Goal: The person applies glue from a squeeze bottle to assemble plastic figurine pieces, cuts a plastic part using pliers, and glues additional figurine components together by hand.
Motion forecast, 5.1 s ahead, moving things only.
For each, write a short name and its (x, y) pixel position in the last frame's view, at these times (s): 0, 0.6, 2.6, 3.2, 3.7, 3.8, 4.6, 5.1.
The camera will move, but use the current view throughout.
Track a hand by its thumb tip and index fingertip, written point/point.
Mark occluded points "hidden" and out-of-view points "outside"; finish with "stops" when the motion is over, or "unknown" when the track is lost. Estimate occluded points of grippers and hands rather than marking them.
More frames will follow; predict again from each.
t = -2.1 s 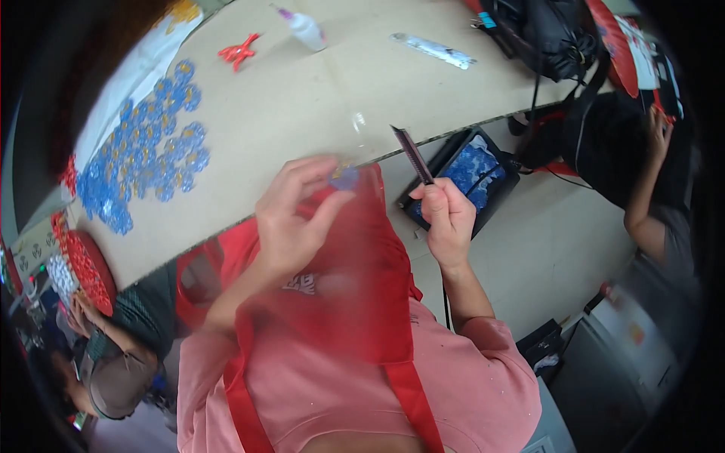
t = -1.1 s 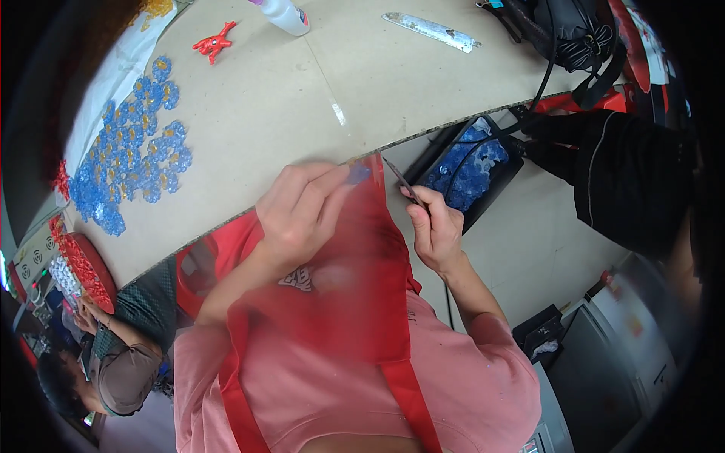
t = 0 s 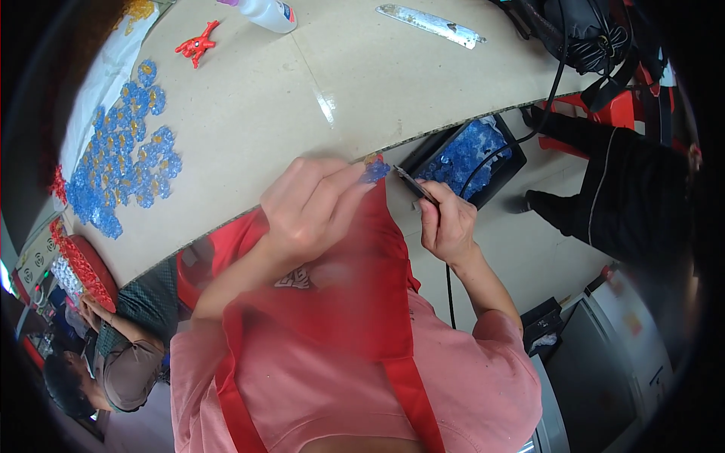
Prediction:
translucent blue figurine base with yellow peg: (375, 171) (377, 168) (384, 196) (367, 200) (376, 172) (384, 173) (392, 166) (394, 166)
slim dark craft knife: (419, 189) (420, 183) (421, 164) (411, 168) (418, 174) (427, 179) (434, 167) (434, 161)
left hand: (358, 181)/(355, 168) (356, 178)/(355, 166) (363, 199)/(370, 188) (359, 216)/(359, 182) (362, 179)/(374, 165) (367, 174)/(380, 163) (368, 163)/(389, 162) (371, 160)/(394, 160)
right hand: (424, 198)/(425, 183) (428, 189)/(424, 173) (405, 203)/(404, 181) (379, 205)/(387, 189) (411, 191)/(421, 163) (422, 190)/(429, 165) (442, 179)/(445, 163) (448, 171)/(450, 155)

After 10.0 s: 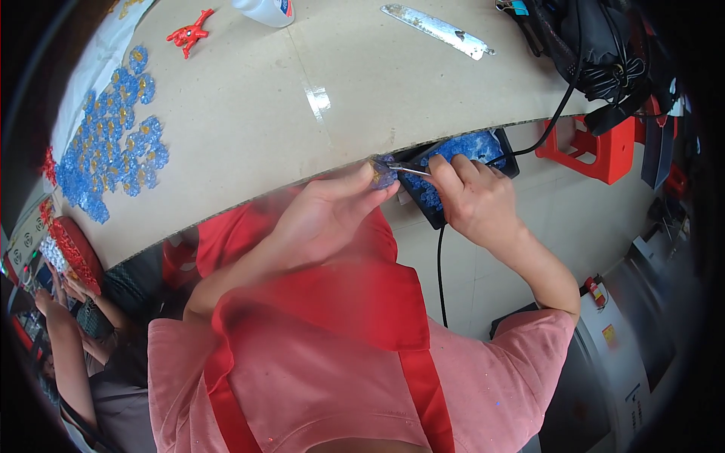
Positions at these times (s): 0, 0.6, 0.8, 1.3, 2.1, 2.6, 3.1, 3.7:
translucent blue figurine base with yellow peg: (383, 172) (383, 172) (386, 174) (330, 190) (191, 91) stops
slim dark craft knife: (416, 171) (410, 167) (412, 165) (476, 0) (498, 48) (539, 78) (505, 46) (502, 85)
left hand: (361, 164)/(386, 167) (363, 167)/(384, 166) (366, 166)/(386, 165) (299, 197)/(317, 172) outside outside outside outside
right hand: (439, 176)/(442, 170) (446, 179)/(437, 167) (426, 170)/(437, 162) (473, 31)/(473, 23) (506, 74)/(485, 44) (523, 115)/(536, 73) (511, 105)/(543, 67) (510, 132)/(508, 101)

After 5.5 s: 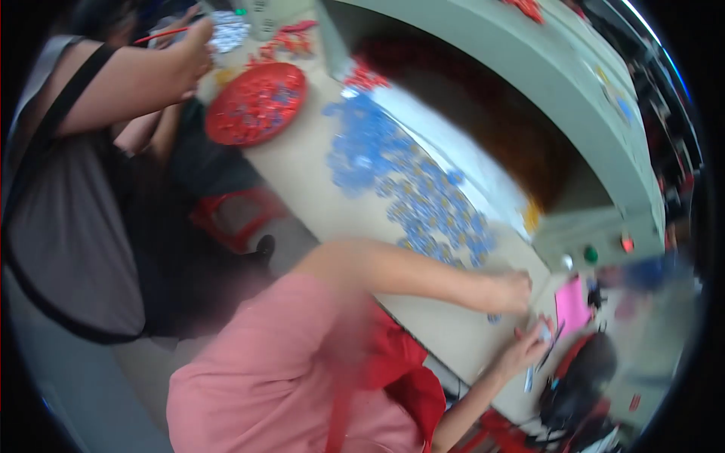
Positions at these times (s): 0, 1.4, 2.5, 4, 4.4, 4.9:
red plastic figurine: hidden (528, 299) (528, 275) (484, 236) stops
white glue bottle with purple nozzle: (544, 333) (549, 331) (544, 307) (536, 285) stops
left hand: (504, 305)/(506, 300) (525, 291)/(535, 296) (531, 267)/(536, 266) (495, 221)/(503, 217) stops
right hand: (541, 325)/(548, 318) (536, 323)/(551, 323) (528, 308)/(547, 290) (503, 296)/(526, 284) (499, 293)/(524, 281) (508, 294)/(530, 284)

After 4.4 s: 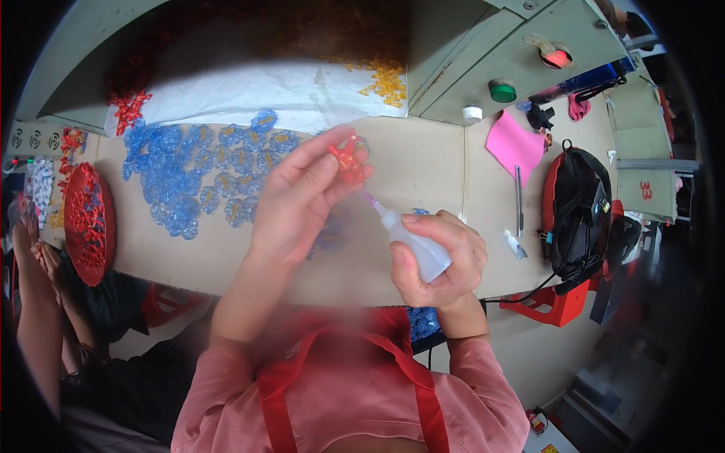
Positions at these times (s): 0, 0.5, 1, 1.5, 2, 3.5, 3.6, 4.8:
translucent blue figurine base with yellow peg: (420, 212) (420, 212) (420, 212) (420, 212) (437, 211) (403, 217) (402, 217) (390, 221)
red plastic figurine: (350, 161) (346, 158) (348, 159) (351, 156) (361, 159) (377, 181) stops
white glue bottle with purple nozzle: (419, 247) (427, 247) (424, 245) (481, 222) (451, 236) (453, 229) (454, 230) (431, 254)
left hand: (330, 157)/(346, 132) (326, 155)/(344, 135) (328, 156)/(344, 136) (333, 157)/(351, 139) (343, 158)/(361, 142) (360, 192)/(368, 155) (360, 192)/(368, 156) (364, 199)/(368, 167)
right hand: (395, 242)/(416, 217) (406, 241)/(428, 215) (401, 238)/(420, 215) (462, 222)/(475, 203) (439, 226)/(448, 203) (405, 221)/(419, 209) (406, 221)/(419, 210) (399, 221)/(412, 217)

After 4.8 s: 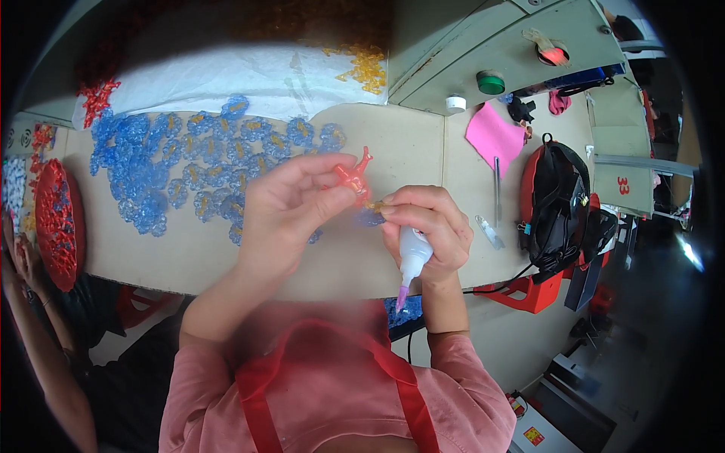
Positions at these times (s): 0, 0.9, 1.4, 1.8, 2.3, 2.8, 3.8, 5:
translucent blue figurine base with yellow peg: (372, 215) (363, 216) (358, 209) (356, 203) (351, 196) (353, 201) (361, 216) (368, 224)
red plastic figurine: (355, 178) (356, 175) (349, 172) (348, 168) (344, 163) (347, 166) (355, 179) (361, 184)
white glue bottle with purple nozzle: (413, 249) (400, 240) (397, 235) (393, 231) (381, 231) (384, 234) (384, 251) (391, 248)
left hand: (344, 192)/(347, 158) (348, 187)/(351, 158) (345, 186)/(342, 152) (345, 183)/(341, 149) (337, 187)/(334, 150) (336, 191)/(342, 152) (343, 209)/(350, 162) (347, 212)/(358, 164)
right hand: (379, 215)/(393, 211) (368, 212)/(377, 203) (366, 211)/(369, 199) (367, 206)/(367, 193) (364, 203)/(367, 192) (363, 210)/(376, 203) (366, 225)/(382, 218) (362, 221)/(383, 217)

